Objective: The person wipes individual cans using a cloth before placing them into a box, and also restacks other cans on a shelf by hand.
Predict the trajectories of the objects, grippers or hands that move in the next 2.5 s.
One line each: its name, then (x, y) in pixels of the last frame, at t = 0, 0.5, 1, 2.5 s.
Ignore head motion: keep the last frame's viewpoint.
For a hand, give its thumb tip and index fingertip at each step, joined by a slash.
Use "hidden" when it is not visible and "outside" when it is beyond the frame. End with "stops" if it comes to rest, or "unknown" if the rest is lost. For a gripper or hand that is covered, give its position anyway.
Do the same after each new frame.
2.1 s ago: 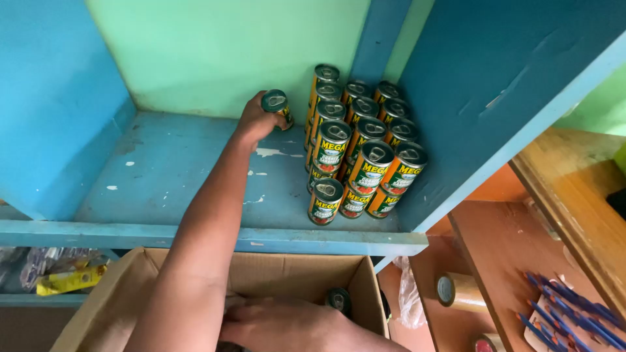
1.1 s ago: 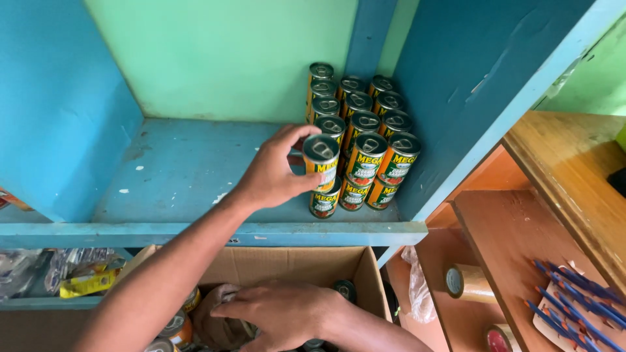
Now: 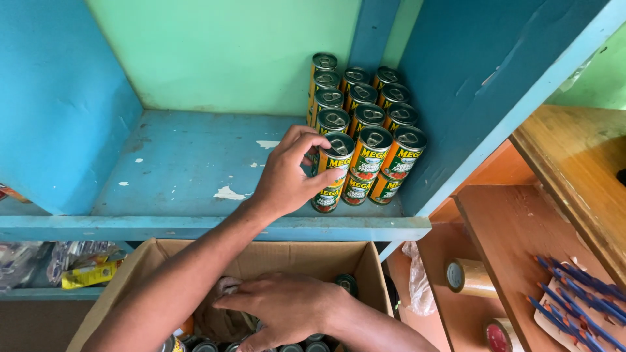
left hand: (337, 173)/(328, 148) (336, 168)/(325, 148) (334, 170)/(324, 141) (247, 260)/(255, 248)
right hand: (247, 350)/(220, 304) (248, 350)/(219, 305) (248, 348)/(220, 304) (256, 333)/(240, 295)

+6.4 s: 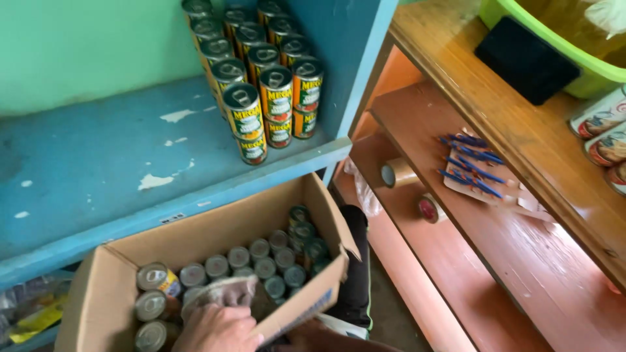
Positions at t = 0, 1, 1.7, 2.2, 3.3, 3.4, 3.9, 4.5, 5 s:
green and yellow Mega sardine can: hidden hidden (305, 262) (305, 262) (305, 262) (305, 262) (297, 262) (297, 266) (196, 207)
brown wiping cloth: (223, 296) (234, 318) (258, 345) (264, 334) (201, 266) (208, 261) (209, 251) (213, 267) (95, 196)
open cardboard box of cans: (215, 274) (208, 303) (223, 309) (238, 306) (195, 321) stops
left hand: (255, 337)/(240, 339) outside outside outside (208, 239)/(204, 235) (205, 229)/(203, 228) (204, 243)/(204, 233) (212, 220)/(215, 222) (1, 181)/(8, 172)
right hand: outside/(270, 350) (357, 308)/(346, 298) (353, 325)/(363, 313) (382, 309)/(395, 302) (238, 262)/(237, 237) (226, 238)/(233, 221) (282, 255)/(283, 250) (244, 219)/(236, 205) (218, 202)/(195, 180)

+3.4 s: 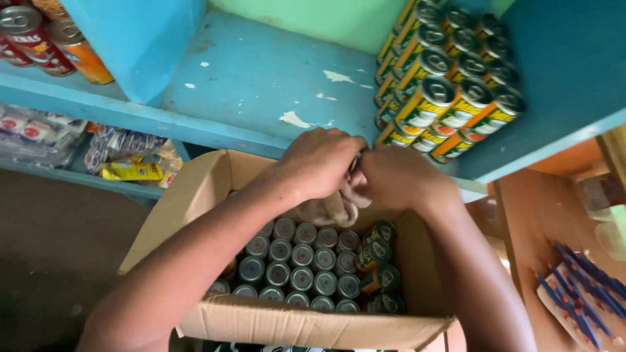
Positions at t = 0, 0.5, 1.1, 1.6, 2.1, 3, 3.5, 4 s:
green and yellow Mega sardine can: (374, 255) (367, 254) (361, 256) (379, 153) (394, 124) (384, 141) (394, 136) (406, 131)
brown wiping cloth: (329, 203) (326, 195) (332, 212) (316, 89) (333, 62) (381, 109) (345, 127) (366, 140)
left hand: (346, 175)/(346, 173) (327, 185)/(330, 176) (360, 172)/(357, 175) (273, 30)/(279, 26) (331, 77)/(335, 76) (381, 143)/(381, 141) (333, 83)/(346, 79) (384, 144)/(377, 109)
right hand: (360, 195)/(368, 185) (354, 238)/(356, 234) (337, 184)/(337, 168) (383, 161)/(369, 128) (374, 130)/(382, 106) (352, 161)/(361, 130) (354, 159)/(368, 127) (364, 152)/(381, 109)

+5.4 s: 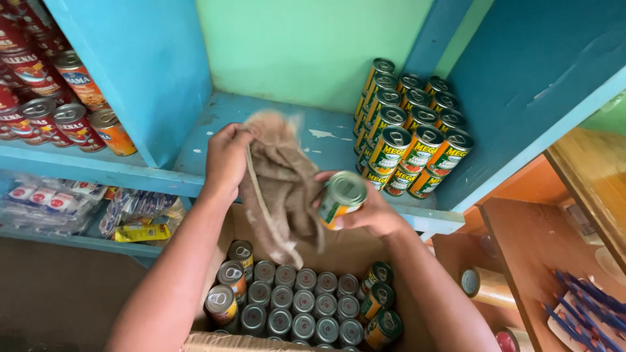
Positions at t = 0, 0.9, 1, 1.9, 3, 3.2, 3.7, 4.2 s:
green and yellow Mega sardine can: (340, 199) (336, 212) (333, 212) (356, 188) (336, 194) (335, 196) (336, 191) (338, 189)
brown wiping cloth: (280, 188) (278, 184) (276, 182) (310, 217) (304, 206) (304, 208) (307, 213) (305, 215)
left hand: (248, 139)/(248, 129) (273, 135)/(277, 151) (268, 133)/(272, 152) (312, 219)/(309, 204) (325, 195)/(313, 186) (329, 188)/(316, 160) (326, 180)/(315, 158) (326, 183)/(322, 174)
right hand: (337, 234)/(319, 186) (343, 239)/(311, 193) (338, 241)/(308, 195) (348, 218)/(341, 172) (321, 216)/(323, 179) (322, 217)/(323, 190) (323, 209)/(329, 171) (322, 208)/(329, 173)

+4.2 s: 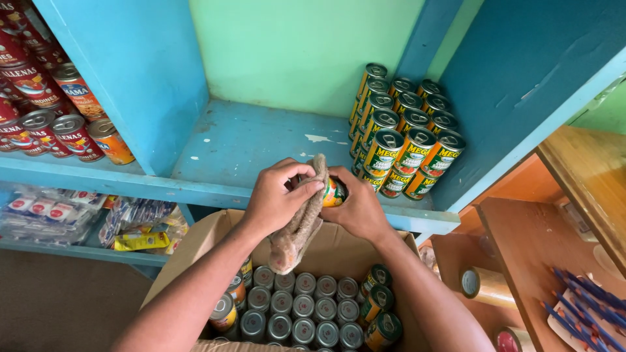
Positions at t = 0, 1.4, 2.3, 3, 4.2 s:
green and yellow Mega sardine can: (333, 191) (334, 188) (339, 180) (335, 188) (334, 184)
brown wiping cloth: (299, 217) (301, 205) (309, 211) (302, 221) (289, 249)
left hand: (320, 186)/(316, 177) (297, 167)/(303, 156) (322, 190)/(326, 172) (321, 187)/(332, 178) (317, 197)/(320, 196)
right hand: (317, 211)/(323, 176) (326, 196)/(319, 168) (325, 196)/(337, 155) (320, 203)/(324, 168) (329, 197)/(323, 165)

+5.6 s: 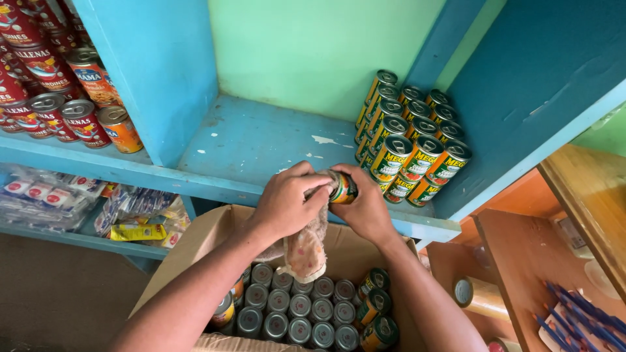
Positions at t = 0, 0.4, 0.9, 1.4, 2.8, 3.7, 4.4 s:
green and yellow Mega sardine can: (341, 188) (342, 185) (347, 179) (344, 184) (348, 180) (327, 181) (325, 179)
brown wiping cloth: (305, 238) (302, 236) (302, 246) (309, 251) (307, 242) (297, 191) (299, 199)
left hand: (327, 191)/(336, 182) (324, 189)/(329, 182) (330, 194)/(336, 187) (338, 195)/(345, 190) (327, 185)/(333, 182) (303, 149)/(308, 139) (321, 168)/(311, 144)
right hand: (327, 204)/(334, 168) (331, 202)/(339, 167) (335, 194)/(344, 160) (334, 196)/(339, 166) (332, 193)/(341, 161) (328, 194)/(338, 175) (331, 194)/(335, 175)

